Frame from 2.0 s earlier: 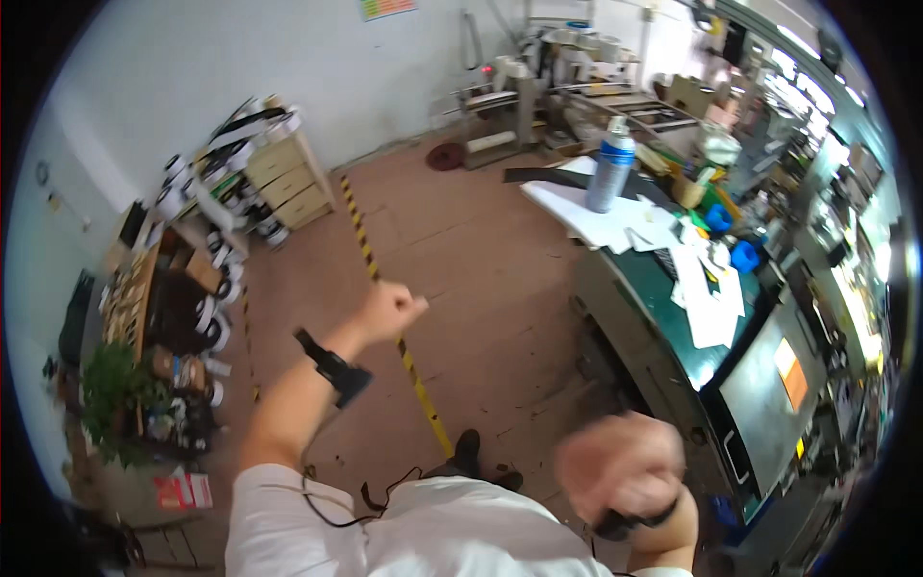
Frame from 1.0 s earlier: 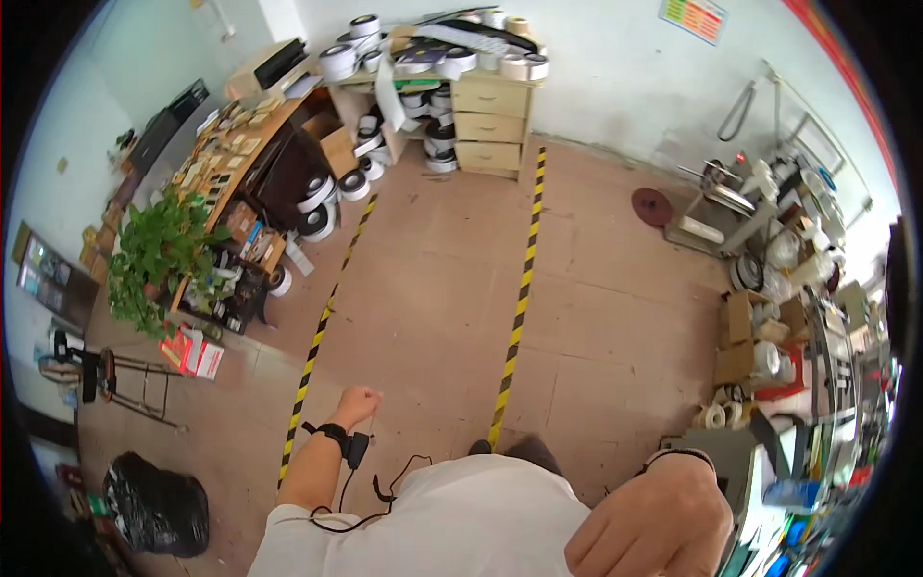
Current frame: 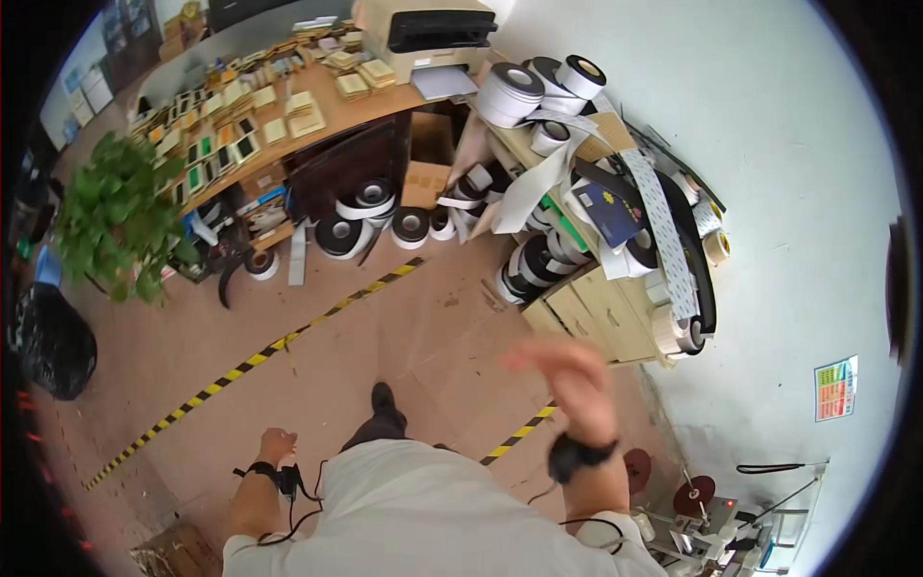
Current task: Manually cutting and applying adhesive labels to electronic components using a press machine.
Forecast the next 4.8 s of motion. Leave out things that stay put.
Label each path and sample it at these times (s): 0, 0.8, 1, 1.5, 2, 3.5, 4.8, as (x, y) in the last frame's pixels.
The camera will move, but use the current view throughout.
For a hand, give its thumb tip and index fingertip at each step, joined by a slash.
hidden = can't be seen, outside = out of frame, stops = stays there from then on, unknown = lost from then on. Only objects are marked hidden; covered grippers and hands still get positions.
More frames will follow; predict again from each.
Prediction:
large roll of black foam tape with white backing: (516, 281) (516, 281) (529, 297) (535, 276) (417, 403) outside hidden
left hand: (296, 433)/(294, 443) (432, 519)/(440, 529) (461, 541)/(473, 549) (469, 524)/(484, 529) (453, 490)/(454, 488) unknown
right hand: (526, 380)/(511, 368) (524, 269)/(543, 269) (534, 275)/(542, 265) (517, 283)/(541, 270) (442, 403)/(401, 385) outside unknown

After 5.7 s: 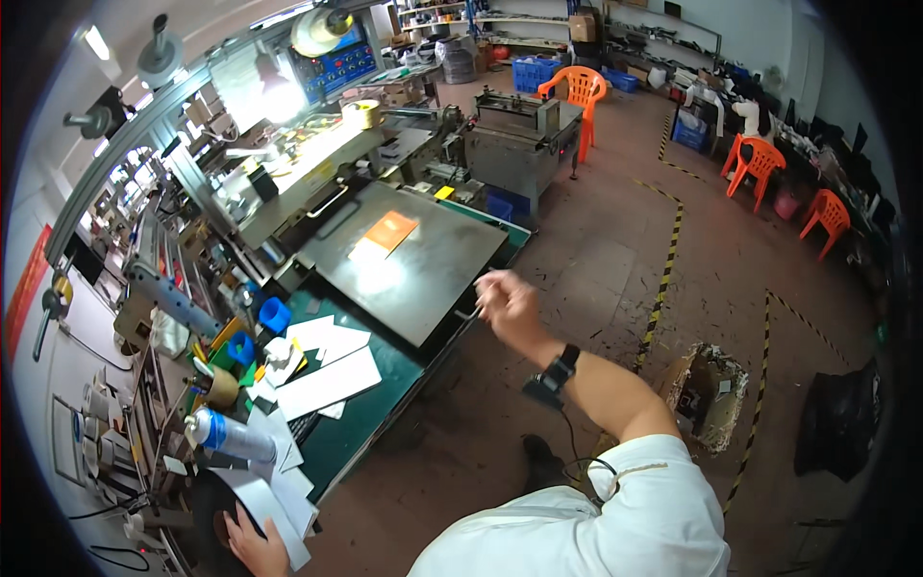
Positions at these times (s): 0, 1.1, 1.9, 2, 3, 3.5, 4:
large roll of black foam tape with white backing: (238, 516) (234, 525) (234, 532) (232, 533) (227, 530) (226, 532) (233, 529)
large black-handled scissors: hidden (508, 221) (545, 222) (536, 269) (289, 532) (290, 531) (354, 519)
black foam square with white backing: hidden hidden hidden hidden (239, 553) (244, 555) outside
left hand: (265, 524)/(233, 505) (302, 558)/(304, 555) (265, 548)/(266, 541) (254, 550)/(256, 543) (240, 559)/(234, 550) (246, 560)/(241, 552) outside
right hand: (481, 287)/(476, 285) (516, 234)/(509, 225) (547, 259)/(546, 256) (536, 294)/(531, 287) (333, 547)/(328, 539) (336, 542)/(332, 534) (373, 534)/(369, 521)

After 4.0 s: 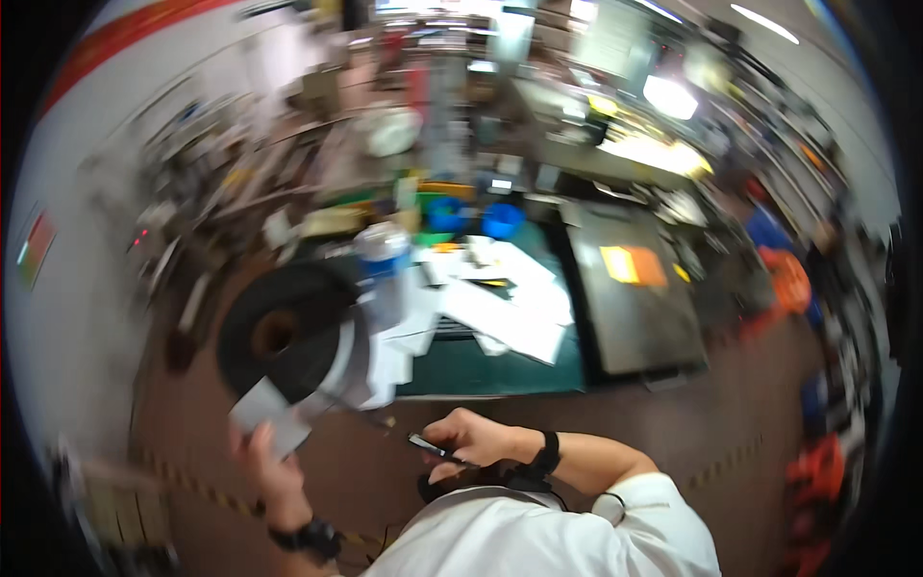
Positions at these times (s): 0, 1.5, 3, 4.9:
large black-handled scissors: (430, 447) (687, 329) hidden (687, 318)
black foam square with white backing: (270, 417) (658, 282) (653, 261) (660, 249)
left hand: (270, 423)/(259, 401) (620, 286)/(636, 284) (632, 284)/(637, 265) (662, 337)/(654, 337)
right hand: (434, 474)/(438, 459) (692, 333)/(692, 321) (664, 328)/(659, 303) (635, 352)/(636, 357)

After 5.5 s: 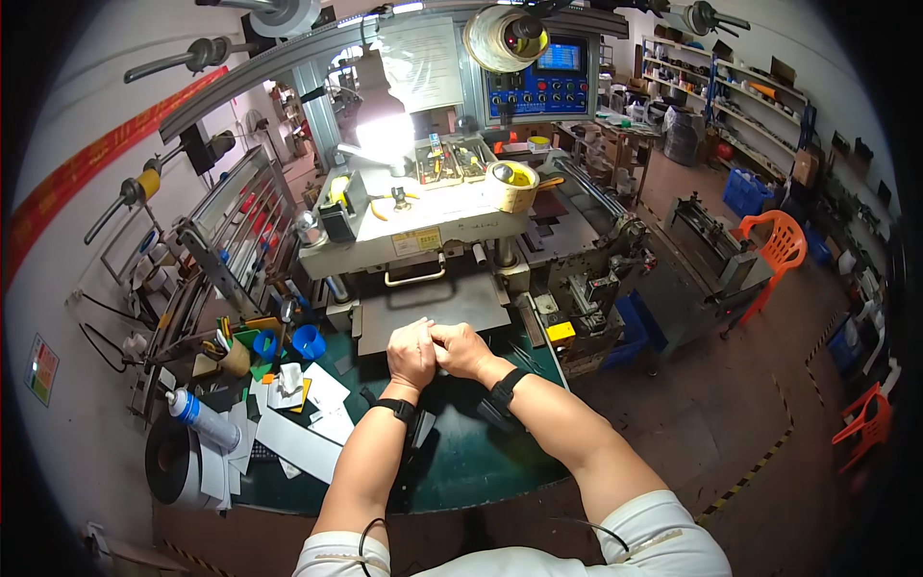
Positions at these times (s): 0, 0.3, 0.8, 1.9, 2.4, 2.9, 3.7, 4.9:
sliding metal press tray with handle: (430, 300) (425, 295) (426, 293) (428, 283) (428, 293) (428, 293) (428, 293) (447, 280)
left hand: (426, 332)/(431, 329) (429, 313)/(428, 311) (427, 301)/(427, 300) (422, 283)/(421, 285) (340, 422)/(343, 410) (314, 480)/(296, 460) (318, 482)/(302, 461) (330, 476)/(310, 461)
right hand: (429, 343)/(430, 345) (466, 337)/(468, 332) (597, 363)/(598, 373) (567, 400)/(568, 404) (531, 379)/(524, 373) (514, 376)/(511, 370) (606, 405)/(607, 402) (437, 307)/(450, 305)

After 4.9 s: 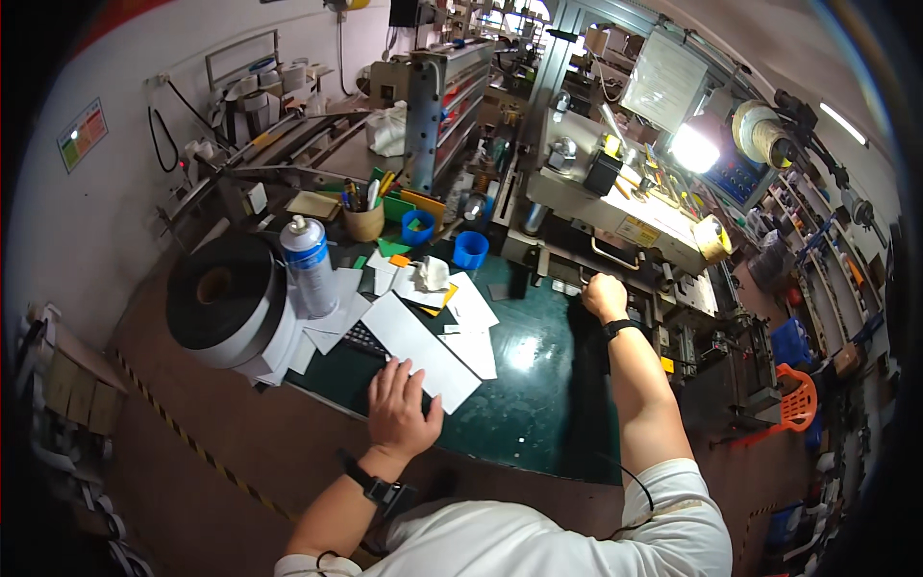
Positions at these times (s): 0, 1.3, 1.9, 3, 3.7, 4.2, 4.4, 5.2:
black foam square with white backing: hidden hidden (615, 279) (615, 279) (603, 333) (604, 336) (602, 343) (616, 411)
sliding metal press tray with handle: (603, 270) (595, 297) (596, 316) (591, 360) stops
left hand: (434, 400)/(421, 375) (420, 385)/(406, 362) (410, 390)/(396, 369) (406, 397)/(394, 375) (409, 399)/(398, 377) (408, 397)/(398, 377) (408, 398)/(397, 377) (608, 410)/(607, 413)
right hand: (584, 288)/(593, 292) (567, 354)/(578, 353) (548, 401)/(569, 398) (613, 365)/(620, 352) (604, 347)/(614, 329) (605, 348)/(617, 329) (604, 353)/(618, 331) (616, 401)/(613, 404)

